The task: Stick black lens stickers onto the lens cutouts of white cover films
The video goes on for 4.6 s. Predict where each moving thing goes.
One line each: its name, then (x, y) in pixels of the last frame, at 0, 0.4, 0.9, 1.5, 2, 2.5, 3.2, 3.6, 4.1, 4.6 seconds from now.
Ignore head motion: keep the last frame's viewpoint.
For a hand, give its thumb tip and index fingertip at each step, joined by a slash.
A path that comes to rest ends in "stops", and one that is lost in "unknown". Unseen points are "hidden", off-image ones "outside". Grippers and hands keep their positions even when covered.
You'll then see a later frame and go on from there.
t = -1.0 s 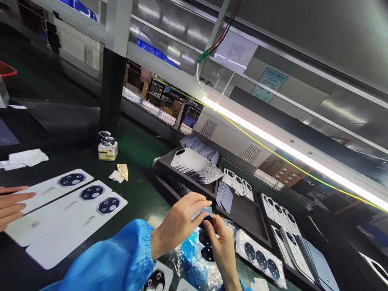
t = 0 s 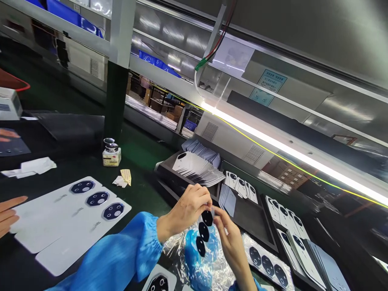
clear sheet of black lens stickers: (204, 232) (206, 233) (203, 227) (210, 226) (231, 230) (218, 245) stops
black round lens sticker: hidden hidden hidden hidden (252, 244) (210, 265) (209, 265) (211, 262) stops
left hand: (207, 201)/(209, 209) (213, 197)/(213, 204) (207, 189)/(207, 196) (208, 201)/(206, 200) (213, 222)/(209, 216) (228, 217)/(226, 214) (216, 219)/(216, 217) (214, 216)/(211, 218) (216, 217)/(210, 219) (213, 222)/(214, 223)
right hand: (214, 216)/(208, 209) (217, 205)/(213, 204) (222, 199)/(222, 204) (229, 201)/(230, 207) (250, 219)/(246, 222) (234, 262)/(234, 260) (236, 228)/(233, 227) unknown

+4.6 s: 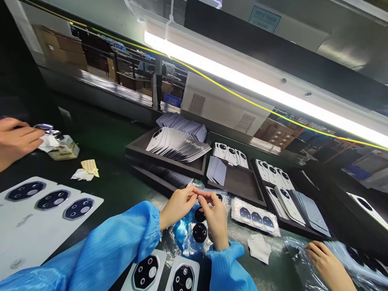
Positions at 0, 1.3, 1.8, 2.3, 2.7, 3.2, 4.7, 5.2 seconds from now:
transparent protective film: (206, 216) (207, 215) (206, 215) (206, 216) (206, 215) (207, 215) (208, 238) hidden
left hand: (199, 196)/(201, 196) (198, 191)/(201, 194) (201, 190)/(199, 192) (203, 198)/(202, 191) (205, 199)/(205, 196) (206, 198)/(207, 194) (200, 214)/(208, 198) (198, 229)/(209, 199)
right hand: (258, 214)/(253, 212) (337, 263)/(315, 264) (344, 267)/(321, 274) (346, 269)/(319, 272) (311, 269)/(287, 254) (216, 196)/(208, 191) (225, 267)/(213, 271) unknown

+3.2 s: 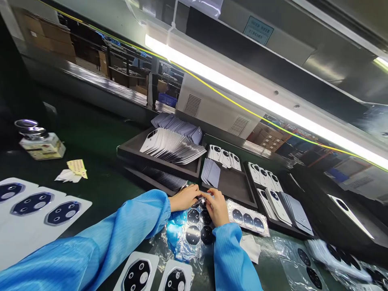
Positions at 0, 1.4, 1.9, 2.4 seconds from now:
transparent protective film: (200, 217) (201, 241) hidden hidden
left hand: (200, 200)/(201, 196) (194, 216)/(202, 200) (191, 231)/(202, 201) (199, 210)/(207, 195)
right hand: (210, 198)/(202, 193) (217, 268)/(205, 273) unknown

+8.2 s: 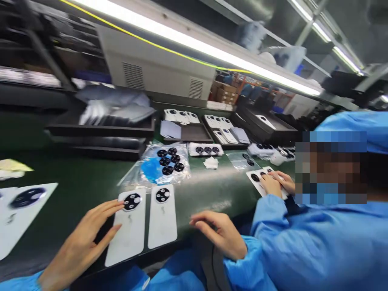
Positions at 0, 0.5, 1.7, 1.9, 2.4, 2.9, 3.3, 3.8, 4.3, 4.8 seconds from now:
black round lens sticker: (167, 171) (167, 171) (165, 166) (164, 166) (166, 168) (170, 162) stops
white phone cover film: (127, 226) (127, 226) (127, 226) (131, 221) (134, 196) (146, 178) stops
left hand: (114, 224)/(120, 205) (117, 213)/(115, 194) (116, 208)/(125, 183) (112, 208)/(122, 192) (124, 172)/(124, 165) (138, 160)/(139, 150) (140, 158)/(141, 150) stops
right hand: (194, 222)/(186, 221) (168, 169)/(163, 163) (166, 168)/(162, 162) (166, 167)/(161, 162) (170, 170)/(162, 163) (170, 163)/(169, 158) stops

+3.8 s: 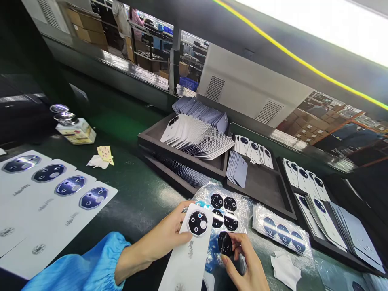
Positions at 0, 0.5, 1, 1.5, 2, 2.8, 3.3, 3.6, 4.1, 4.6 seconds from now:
black round lens sticker: (226, 243) (226, 243) (227, 244) (226, 243) (227, 243) (208, 240) (231, 230) stops
white phone cover film: (189, 254) (188, 253) (191, 256) (191, 256) (188, 254) (190, 265) stops
left hand: (196, 238)/(200, 206) (197, 237)/(199, 204) (197, 239)/(201, 206) (198, 240)/(202, 207) (199, 237)/(201, 205) (198, 242)/(202, 218) (201, 232)/(203, 220) (200, 228)/(205, 217) (196, 229)/(201, 214) (197, 233)/(201, 213)
right hand: (226, 253)/(227, 238) (225, 251)/(227, 237) (226, 252)/(229, 238) (226, 251)/(229, 238) (227, 251)/(229, 237) (209, 251)/(211, 231) (230, 238)/(235, 225) stops

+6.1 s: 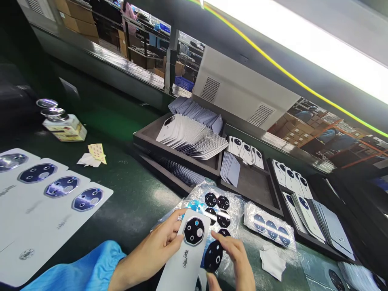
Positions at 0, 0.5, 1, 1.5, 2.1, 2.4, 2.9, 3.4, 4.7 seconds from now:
black round lens sticker: (213, 256) (220, 231) (203, 235) (196, 234) (195, 233) (194, 233) (190, 234) stops
white phone cover film: (184, 259) (182, 260) (182, 261) (182, 262) (182, 263) (181, 264) (174, 266) (170, 265) (171, 268)
left hand: (191, 231)/(193, 211) (192, 229)/(194, 211) (191, 233)/(193, 211) (190, 235)/(194, 214) (190, 235)/(193, 213) (190, 233)/(193, 212) (184, 227)/(189, 212) (181, 225)/(187, 210) (181, 223)/(188, 209)
right hand: (213, 268)/(219, 238) (220, 239)/(225, 222) (203, 245)/(207, 225) (197, 244)/(198, 225) (199, 245)/(197, 224) (199, 244)/(196, 222) (195, 243)/(194, 224) (191, 237)/(190, 225) (197, 241)/(190, 241)

